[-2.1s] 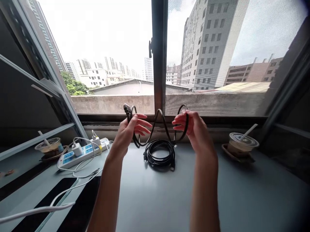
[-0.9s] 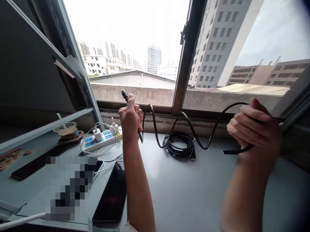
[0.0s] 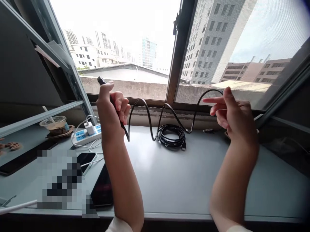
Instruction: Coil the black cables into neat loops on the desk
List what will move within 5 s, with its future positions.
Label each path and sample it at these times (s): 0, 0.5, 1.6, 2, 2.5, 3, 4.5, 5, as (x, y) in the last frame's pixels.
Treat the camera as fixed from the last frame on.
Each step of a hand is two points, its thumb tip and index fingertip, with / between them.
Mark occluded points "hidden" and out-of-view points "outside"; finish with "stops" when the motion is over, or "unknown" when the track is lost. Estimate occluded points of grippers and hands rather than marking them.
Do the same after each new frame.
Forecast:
black cable: (165, 113) (163, 114) (156, 110) (165, 107) (179, 107) (185, 99) (186, 119) (193, 94)
left hand: (116, 87)/(117, 109) (144, 84)/(141, 108) (126, 76)/(126, 107) (144, 75)/(139, 102) (156, 77)/(146, 106) (134, 84)/(136, 104) (175, 108)/(173, 116) (175, 95)/(167, 107)
right hand: (227, 88)/(205, 101) (184, 105)/(181, 105) (180, 98)/(172, 94) (172, 104)/(162, 103) (185, 99)/(175, 96) (204, 89)/(186, 91) (183, 107)/(180, 100) (203, 89)/(200, 91)

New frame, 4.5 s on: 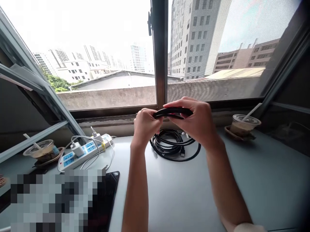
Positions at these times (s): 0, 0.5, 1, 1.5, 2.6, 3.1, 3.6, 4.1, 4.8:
black cable: (174, 129) (175, 101) (167, 122) (155, 121) (154, 121) (153, 121) (155, 119) (151, 124) (161, 127)
left hand: (162, 117)/(161, 126) (158, 103)/(150, 118) (168, 110)/(160, 118) (149, 106)/(135, 121) (146, 99)/(145, 115) (146, 102)/(144, 115) (145, 102)/(140, 121) (146, 117)/(139, 119) (157, 118)/(152, 119)
right hand: (167, 116)/(163, 109) (186, 93)/(183, 95) (177, 104)/(177, 106) (164, 110)/(168, 112) (167, 111)/(167, 107) (165, 117)/(165, 114) (166, 112)/(166, 108) (161, 111)/(159, 109) (168, 113)/(167, 112)

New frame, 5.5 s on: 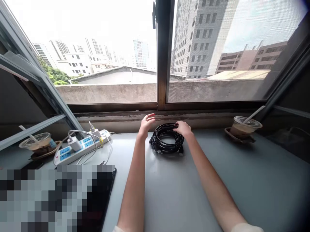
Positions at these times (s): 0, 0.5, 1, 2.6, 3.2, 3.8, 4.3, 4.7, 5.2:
left hand: (155, 121)/(155, 115) (134, 126)/(129, 118) (129, 130)/(123, 124) (161, 127)/(160, 125) (165, 128)/(165, 122) (175, 134)/(172, 126) (176, 136)/(170, 128) (176, 137)/(170, 130) (173, 137)/(171, 131)
right hand: (175, 130)/(174, 127) (173, 127)/(175, 124) (176, 119)/(177, 119) (171, 125)/(168, 123) (178, 132)/(178, 129) (177, 130)/(177, 127) (175, 130)/(175, 128) (177, 132)/(180, 135) (176, 131)/(174, 131)

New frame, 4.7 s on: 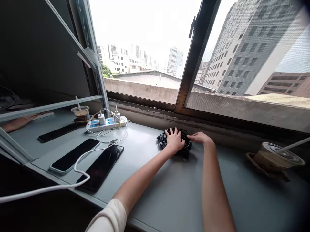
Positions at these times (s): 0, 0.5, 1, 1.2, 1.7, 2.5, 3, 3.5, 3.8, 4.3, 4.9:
left hand: (184, 140)/(181, 133) (181, 140)/(181, 134) (184, 135)/(183, 131) (185, 137)/(186, 137) (158, 129)/(156, 131) (159, 130)/(158, 135) (160, 128)/(161, 134) stops
right hand: (187, 137)/(189, 141) (186, 135)/(184, 135) (190, 139)/(188, 136) (192, 136)/(189, 133) (193, 140)/(191, 138) (205, 138)/(206, 137) (211, 138)/(211, 136) (213, 137)/(212, 137) (212, 137)/(211, 136) (212, 136)/(210, 135) (210, 135)/(209, 135)

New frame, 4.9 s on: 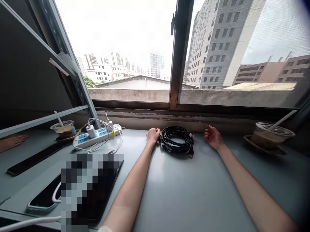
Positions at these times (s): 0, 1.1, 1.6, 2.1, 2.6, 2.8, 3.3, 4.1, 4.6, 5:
left hand: (158, 129)/(159, 135) (155, 132)/(157, 140) (160, 133)/(160, 141) (161, 138)/(162, 141) (157, 138)/(160, 140) (156, 138)/(159, 140) (154, 138)/(157, 139) (152, 134)/(155, 134) stops
right hand: (209, 127)/(207, 126) (194, 139)/(193, 139) (196, 139)/(197, 137) (196, 139)/(196, 138) (194, 139)/(195, 139) (194, 139)/(194, 139) (194, 138)/(193, 139) (195, 138)/(193, 137) (217, 129)/(203, 128) (217, 130)/(204, 129)

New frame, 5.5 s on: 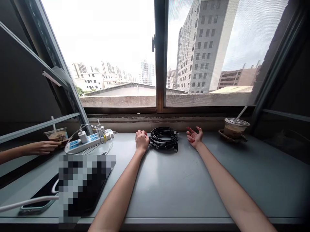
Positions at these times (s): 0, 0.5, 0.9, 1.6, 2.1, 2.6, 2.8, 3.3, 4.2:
left hand: (145, 136)/(147, 136) (146, 137)/(148, 136) (146, 137)/(148, 137) (146, 137)/(149, 137) (148, 134)/(149, 136) (148, 134)/(149, 135) (147, 134)/(148, 135) (147, 136)/(148, 139) (150, 141)/(151, 142)
right hand: (196, 128)/(188, 127) (195, 128)/(187, 129) (195, 128)/(187, 128) (192, 129)/(186, 130) (185, 125)/(182, 130) (180, 128)/(179, 133) (180, 129)/(179, 133) (182, 134)/(181, 139) (192, 142)/(188, 144)

